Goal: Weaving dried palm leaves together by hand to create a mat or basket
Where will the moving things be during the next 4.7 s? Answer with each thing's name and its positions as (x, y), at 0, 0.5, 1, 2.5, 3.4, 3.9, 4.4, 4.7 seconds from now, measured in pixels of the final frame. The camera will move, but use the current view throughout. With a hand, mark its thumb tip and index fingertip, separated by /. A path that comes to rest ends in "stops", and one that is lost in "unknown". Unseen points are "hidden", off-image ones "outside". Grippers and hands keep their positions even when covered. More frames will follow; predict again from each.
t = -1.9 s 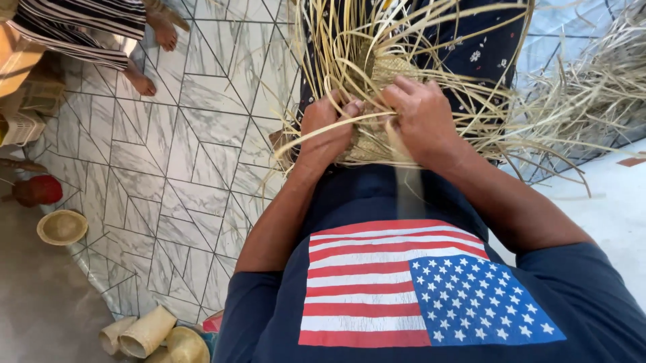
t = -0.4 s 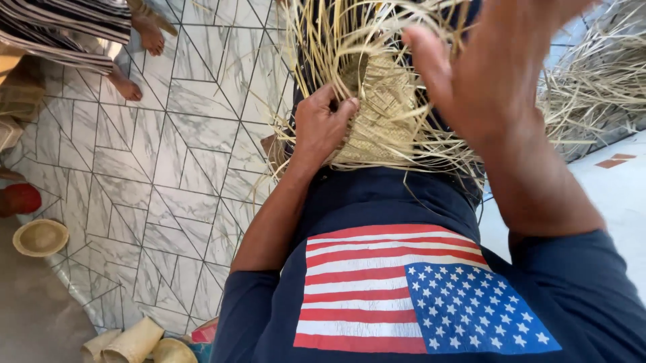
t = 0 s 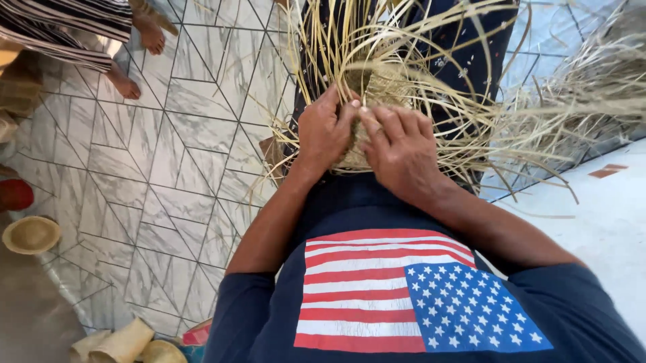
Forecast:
partly woven palm-leaf basket: (371, 107) (359, 113) (363, 109) (381, 118) (364, 120) (362, 126) (363, 120) (364, 119)
left hand: (352, 105)/(354, 97) (296, 25)/(316, 35) (265, 29)/(238, 16) (357, 131)/(350, 129) (339, 131)/(341, 126) (333, 127)/(334, 124) (337, 128)/(339, 128) (340, 126)/(343, 127)
right hand: (359, 139)/(362, 108) (367, 142)/(350, 130) (373, 145)/(371, 115) (265, 225)/(265, 220) (353, 122)/(356, 121) (338, 99)/(342, 100) (355, 120)/(375, 124) (354, 131)/(364, 130)

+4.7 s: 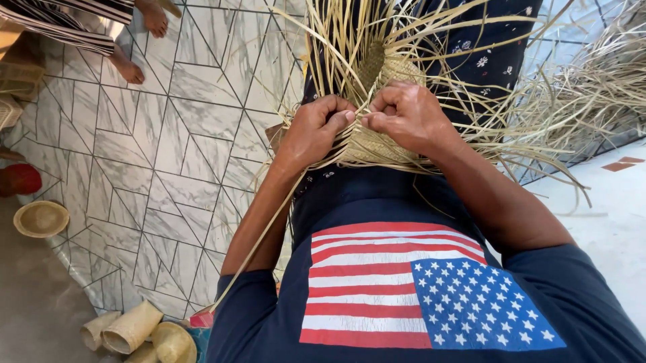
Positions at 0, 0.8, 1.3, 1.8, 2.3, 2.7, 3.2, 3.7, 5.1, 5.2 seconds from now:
left hand: (350, 116)/(353, 117) (345, 123)/(345, 121) (345, 120)/(346, 121) (349, 116)/(350, 116) (350, 115)/(351, 112) (352, 116)/(357, 110) (364, 109)/(355, 104) (356, 111)/(351, 115) (367, 103)/(360, 116) (365, 104)/(359, 115)
right hand: (364, 122)/(375, 120) (361, 96)/(359, 97) (351, 99)/(358, 92) (361, 139)/(366, 129) (357, 97)/(349, 90) (365, 118)/(374, 125) (357, 88)/(369, 103) (369, 87)/(368, 80) (386, 113)/(400, 117) (381, 114)/(390, 122)

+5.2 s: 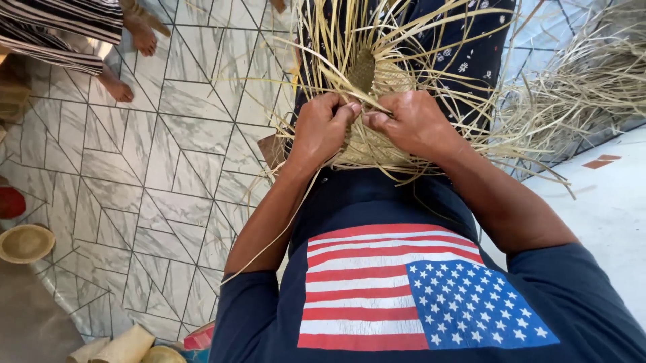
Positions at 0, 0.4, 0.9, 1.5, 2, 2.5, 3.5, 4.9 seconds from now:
left hand: (355, 108)/(350, 119) (369, 102)/(352, 110) (354, 108)/(338, 117) (361, 101)/(350, 108) (357, 104)/(346, 111) (357, 101)/(354, 105) (360, 107)/(350, 104) (218, 4)/(227, 13)
right hand: (371, 117)/(380, 125) (364, 92)/(367, 107) (352, 83)/(364, 78) (373, 140)/(388, 135) (367, 108)/(387, 107) (375, 107)/(387, 99) outside (363, 176)/(357, 135)

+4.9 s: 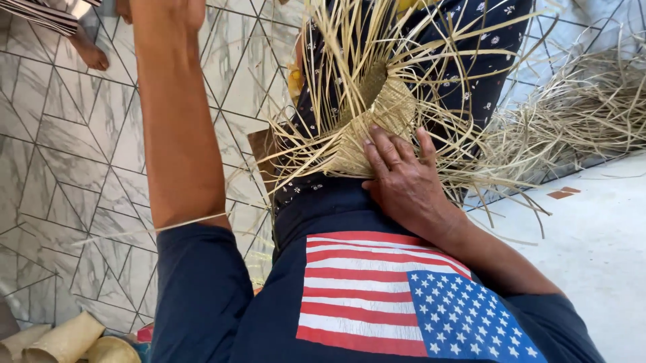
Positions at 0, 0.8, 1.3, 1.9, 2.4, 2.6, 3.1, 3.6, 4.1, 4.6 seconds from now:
partly woven palm-leaf basket: (376, 119) (383, 120) (383, 120) (380, 124) (382, 125) (388, 124) (388, 129) (400, 131) (386, 127) (378, 132)
left hand: outside (118, 176)/(155, 112) (342, 174)/(345, 160) (308, 153)/(317, 135) (357, 118)/(350, 106) (364, 131)/(361, 113) (370, 126)/(357, 117) (408, 111)/(397, 110) (396, 174)/(393, 171) (275, 252)/(280, 239)
right hand: (365, 181)/(366, 140) (477, 185)/(479, 132) unknown

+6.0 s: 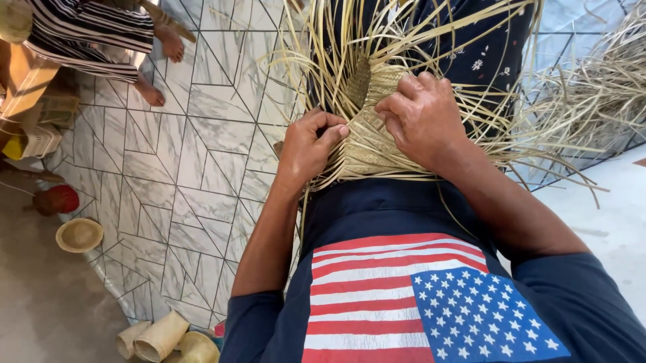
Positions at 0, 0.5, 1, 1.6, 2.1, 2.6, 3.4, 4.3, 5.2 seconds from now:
left hand: (346, 131)/(346, 128) (341, 128)/(342, 126) (340, 124)/(339, 121) (337, 123)/(339, 119) (336, 121)/(338, 120) (340, 123)/(343, 118) (341, 126)/(343, 125) (345, 135)/(344, 131) (346, 139)/(343, 131)
right hand: (381, 114)/(386, 112) (375, 104)/(376, 99) (354, 83)/(362, 90) (349, 88)/(359, 92) (344, 89)/(354, 82) (354, 113)/(364, 99) (360, 128)/(366, 120) (351, 129)/(370, 125) (370, 134)/(364, 117)

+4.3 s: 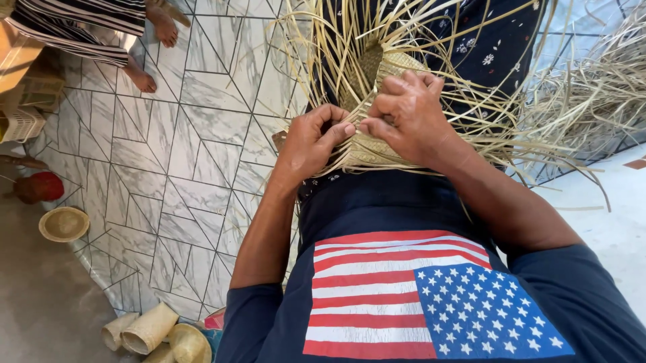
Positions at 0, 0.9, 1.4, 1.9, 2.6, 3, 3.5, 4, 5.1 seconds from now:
partly woven palm-leaf basket: (373, 109) (378, 106) (378, 112) (376, 114) (380, 111) (387, 111) (390, 114) (389, 114) (389, 108)
left hand: (352, 131)/(350, 127) (353, 135)/(350, 127) (354, 120)/(355, 116) (349, 113)/(354, 110) (354, 112)/(356, 111) (369, 110)/(352, 114) (363, 109)/(358, 114) (363, 110)/(358, 117) (370, 103)/(364, 110)
right hand: (358, 124)/(376, 122) (379, 131)/(374, 113) (380, 116)/(377, 108) (360, 116)/(366, 114) (364, 106)/(383, 109) (362, 94)/(375, 105) (370, 79)/(385, 83) (358, 69)/(366, 68) (378, 128)/(385, 124)

